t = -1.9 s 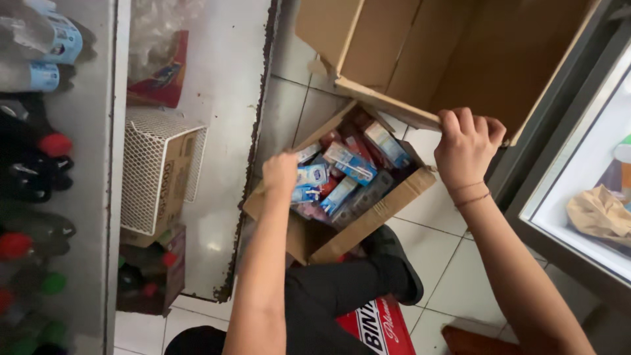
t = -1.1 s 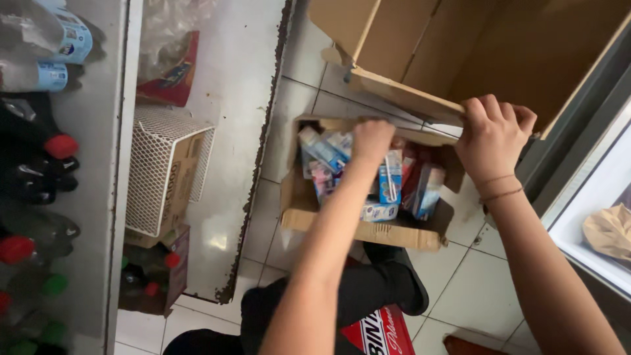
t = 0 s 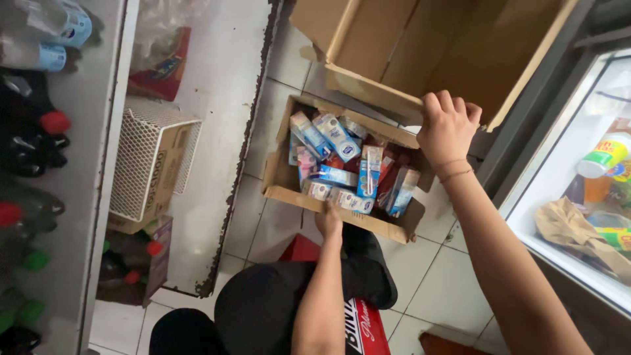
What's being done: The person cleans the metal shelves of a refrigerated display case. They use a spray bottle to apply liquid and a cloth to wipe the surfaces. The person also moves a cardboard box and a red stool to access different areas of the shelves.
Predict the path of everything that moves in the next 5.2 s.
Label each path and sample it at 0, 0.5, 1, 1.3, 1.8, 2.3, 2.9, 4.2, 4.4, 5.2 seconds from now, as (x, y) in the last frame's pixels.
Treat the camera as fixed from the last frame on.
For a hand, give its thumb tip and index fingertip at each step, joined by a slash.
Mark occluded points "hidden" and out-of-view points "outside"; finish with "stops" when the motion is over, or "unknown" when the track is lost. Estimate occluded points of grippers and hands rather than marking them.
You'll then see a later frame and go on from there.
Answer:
cardboard box of milk cartons: (350, 168) (356, 158) (363, 165) (363, 165) (363, 165) (341, 134) (341, 152) (304, 280) (295, 332) hidden
large empty cardboard box: (434, 51) (473, 63) (492, 75) (484, 78) (494, 114) stops
left hand: (328, 199)/(328, 200) (339, 195)/(332, 205) (310, 199)/(291, 193) (272, 206)/(261, 199) (318, 173)/(307, 178) (326, 169)/(329, 172) (319, 187)/(322, 195) (271, 297)/(272, 314) (269, 317)/(270, 329) outside
right hand: (430, 113)/(428, 107) (431, 116)/(426, 108) (420, 124)/(416, 114) (419, 124)/(414, 114) (381, 139)/(381, 127) (392, 115)/(403, 103) (390, 118)/(398, 118) (377, 217)/(388, 218) (390, 233)/(402, 232) outside

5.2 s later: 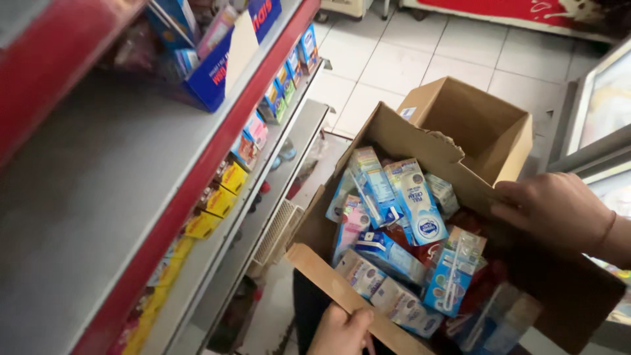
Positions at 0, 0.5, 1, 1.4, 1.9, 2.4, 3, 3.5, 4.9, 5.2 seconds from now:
cardboard box of milk cartons: (434, 247) (461, 296) (506, 219) (529, 123) (510, 73) (487, 78) (456, 90) (449, 110) (463, 126) (462, 127)
left hand: (369, 311)/(373, 312) (372, 314)/(372, 313) (397, 269)/(398, 277) (447, 176)/(446, 188) (456, 128)/(454, 146) (438, 121)/(436, 139) (453, 136)/(451, 155) (445, 140)/(444, 157) (445, 162)/(438, 177) (441, 156)/(436, 172)
right hand: (495, 211)/(498, 198) (520, 198)/(520, 179) (572, 176)/(572, 160) (590, 97)/(586, 86) (571, 56)/(578, 54) (539, 59)/(551, 58) (520, 111)/(535, 91) (524, 128)/(537, 121) (528, 172)/(543, 174) (524, 172)/(538, 171)

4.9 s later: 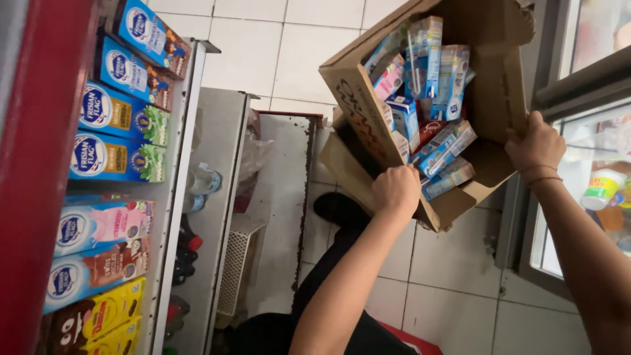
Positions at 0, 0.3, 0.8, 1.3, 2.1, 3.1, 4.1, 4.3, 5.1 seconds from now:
cardboard box of milk cartons: (429, 108) (427, 109) (448, 110) (458, 123) (379, 75) stops
left hand: (413, 166)/(407, 185) (406, 157)/(403, 177) (409, 159)/(400, 175) (380, 141)/(372, 154) outside unknown
right hand: (509, 133)/(527, 134) (505, 136)/(521, 133) (507, 163)/(524, 158) (482, 201)/(494, 192) (427, 274)/(438, 262) unknown

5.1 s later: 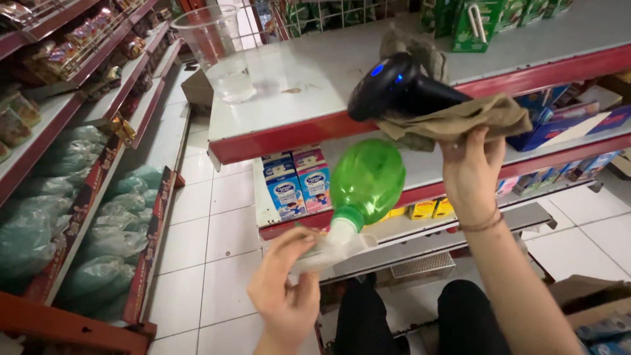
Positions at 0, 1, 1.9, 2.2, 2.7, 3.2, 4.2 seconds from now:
green spray bottle: (363, 192) (464, 280) outside outside outside outside outside
olive-brown cloth: (458, 120) (522, 272) outside stops
black barcode scanner: (404, 91) (471, 249) hidden hidden hidden hidden hidden
left hand: (309, 263)/(306, 239) (409, 302)/(410, 286) outside outside outside outside outside
right hand: (482, 132)/(485, 112) (561, 277)/(524, 247) outside outside outside outside outside

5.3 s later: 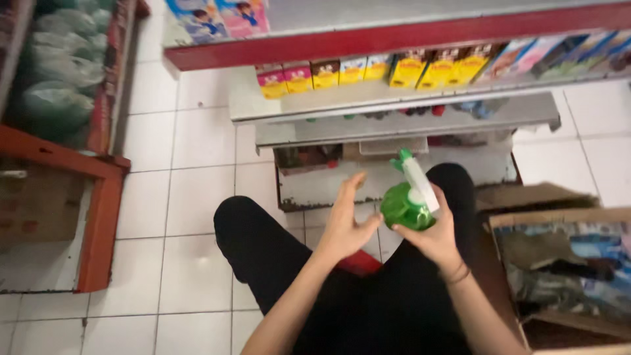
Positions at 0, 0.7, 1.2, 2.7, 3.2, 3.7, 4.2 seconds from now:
green spray bottle: (408, 202) (339, 258) (206, 195) (453, 129) (566, 121) (622, 124) outside
left hand: (382, 217)/(364, 174) (282, 176)/(318, 110) (155, 118)/(182, 97) (498, 75)/(480, 67) outside/(620, 73) outside outside
right hand: (394, 226)/(419, 182) (407, 243)/(429, 167) (366, 183)/(365, 154) (486, 155)/(488, 142) (553, 169)/(556, 159) (570, 191)/(570, 184) outside

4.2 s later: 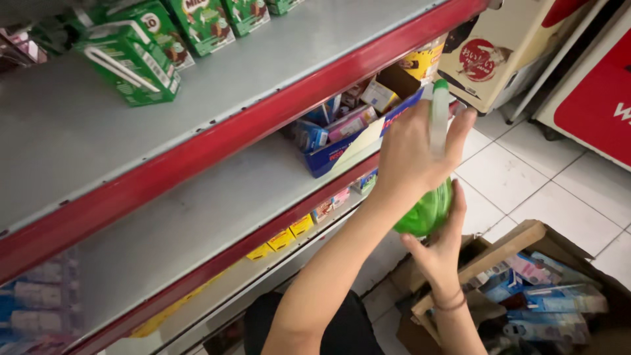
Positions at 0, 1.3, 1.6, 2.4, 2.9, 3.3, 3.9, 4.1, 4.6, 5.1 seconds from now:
green spray bottle: (426, 197) (151, 352) outside outside (426, 346) (474, 345) (467, 332) (484, 335) (507, 321) (440, 353)
olive-brown cloth: (481, 308) (481, 308) (481, 308) (481, 308) (481, 308) (481, 308) (490, 344) outside outside (419, 310)
left hand: (470, 117)/(448, 114) outside outside outside (429, 347)/(425, 334) (488, 350)/(488, 339) (484, 338)/(483, 327) (498, 343)/(497, 330) (531, 348)/(531, 310) (458, 341)/(441, 294)
right hand: (401, 235)/(454, 184) outside/(143, 320) outside outside/(197, 347) outside/(452, 340) outside outside outside outside (487, 346)/(470, 326)

